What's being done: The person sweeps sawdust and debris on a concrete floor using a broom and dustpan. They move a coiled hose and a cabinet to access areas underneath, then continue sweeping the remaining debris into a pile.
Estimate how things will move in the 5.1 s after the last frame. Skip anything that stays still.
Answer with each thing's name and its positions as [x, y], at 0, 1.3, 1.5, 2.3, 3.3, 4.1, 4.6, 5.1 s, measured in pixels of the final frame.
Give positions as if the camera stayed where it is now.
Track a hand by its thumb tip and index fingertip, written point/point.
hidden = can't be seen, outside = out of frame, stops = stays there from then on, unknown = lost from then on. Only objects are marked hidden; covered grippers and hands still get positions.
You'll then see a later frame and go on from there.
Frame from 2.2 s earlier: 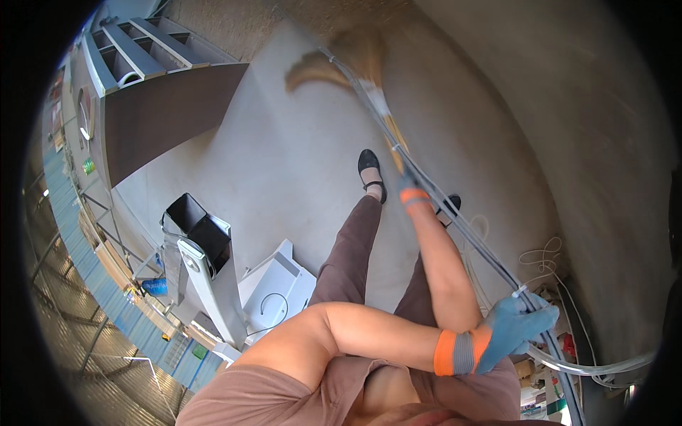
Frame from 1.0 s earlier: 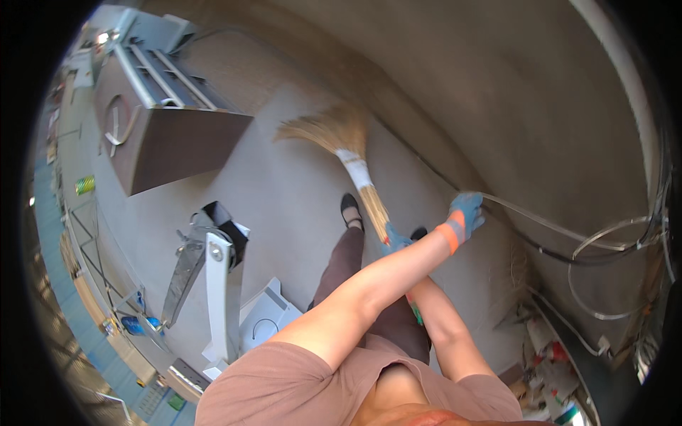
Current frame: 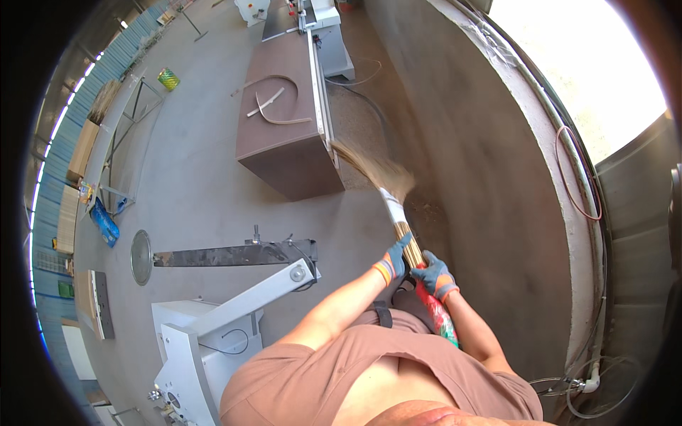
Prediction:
straw broom with red-wrapped handle: [401, 224] [393, 176] [390, 171] [395, 161] [388, 127] [383, 123] [375, 157] [387, 163]
left hand: [411, 235]/[418, 243] [404, 186]/[392, 195] [387, 157]/[377, 157] [329, 123]/[324, 106] stops
right hand: [416, 271]/[426, 254] [398, 200]/[397, 198] [399, 192]/[398, 191] [410, 172]/[410, 175] [401, 140]/[400, 140] [394, 136]/[392, 133] [389, 169]/[388, 169] [414, 173]/[410, 171]

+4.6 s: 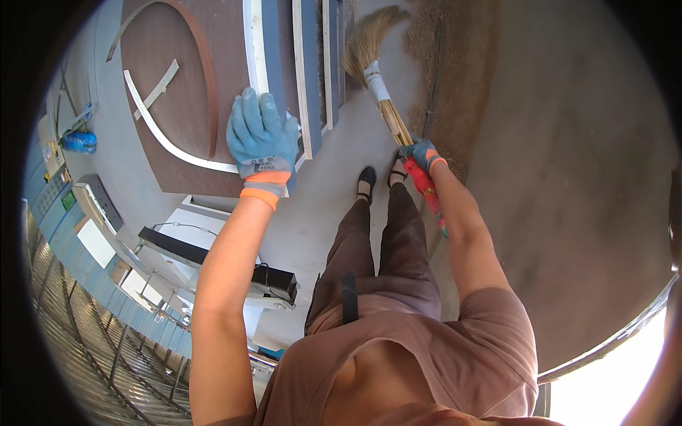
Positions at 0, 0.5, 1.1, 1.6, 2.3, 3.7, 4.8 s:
straw broom with red-wrapped handle: [387, 109] [401, 154] [416, 135] [430, 91] [441, 86] [413, 2] outside
long curved white edge-banding strip: [162, 138] [162, 138] [162, 138] [162, 138] [162, 138] [162, 138] [196, 106]
left hand: [291, 118]/[268, 92] [285, 121]/[263, 96] [285, 119]/[266, 96] [286, 119]/[269, 95] [289, 118]/[267, 95] [291, 129]/[279, 111] [191, 146]/[169, 143]
right hand: [402, 149]/[401, 138] [430, 212]/[430, 188] [435, 195]/[441, 170] [441, 141]/[448, 121] [437, 132]/[442, 115] [432, 37]/[431, 31] [433, 31]/[434, 19]

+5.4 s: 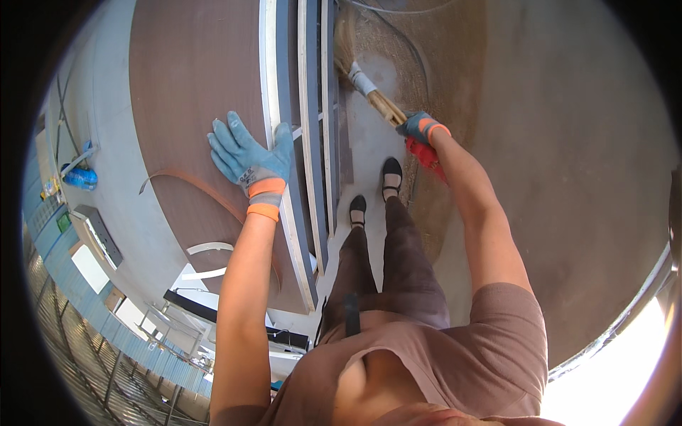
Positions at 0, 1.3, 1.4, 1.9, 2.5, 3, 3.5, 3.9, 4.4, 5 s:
straw broom with red-wrapped handle: [377, 98] [371, 62] [372, 53] [376, 68] [404, 84] [380, 79] [446, 126] [379, 156] [413, 170] [429, 185]
left hand: [282, 126]/[231, 113] [285, 125]/[234, 112] [287, 127]/[236, 113] [279, 133]/[228, 121] [284, 125]/[232, 114] [286, 126]/[234, 113] [284, 127]/[235, 115] [288, 122]/[238, 109] [284, 124]/[235, 113] [280, 112]/[233, 102]
right hand: [401, 133]/[400, 125] [392, 95]/[392, 94] [391, 81]/[390, 83] [401, 109]/[404, 101] [427, 127]/[426, 115] [400, 111]/[400, 106] [466, 181]/[474, 164] [403, 187]/[403, 176] [432, 228]/[437, 209] [431, 241]/[442, 219]

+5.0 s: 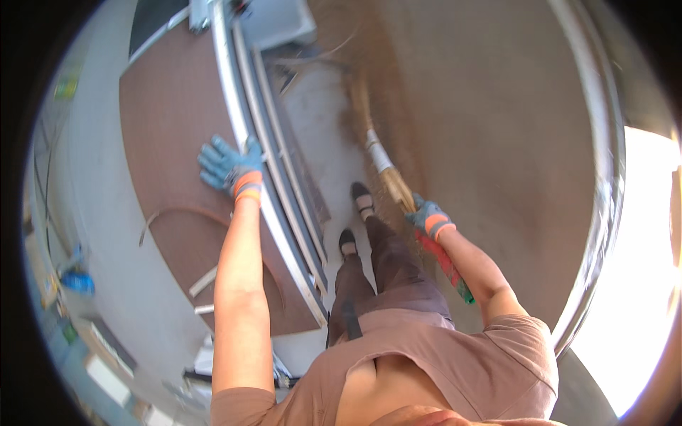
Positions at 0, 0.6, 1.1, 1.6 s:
straw broom with red-wrapped handle: [387, 170] [388, 220] [439, 280] [444, 336]
left hand: [250, 140]/[214, 138] [395, 204]/[384, 197] [436, 256]/[422, 248] [416, 298]/[423, 281]
right hand: [408, 215]/[412, 196] [410, 310]/[423, 278] [444, 346]/[465, 312] [434, 363]/[433, 351]

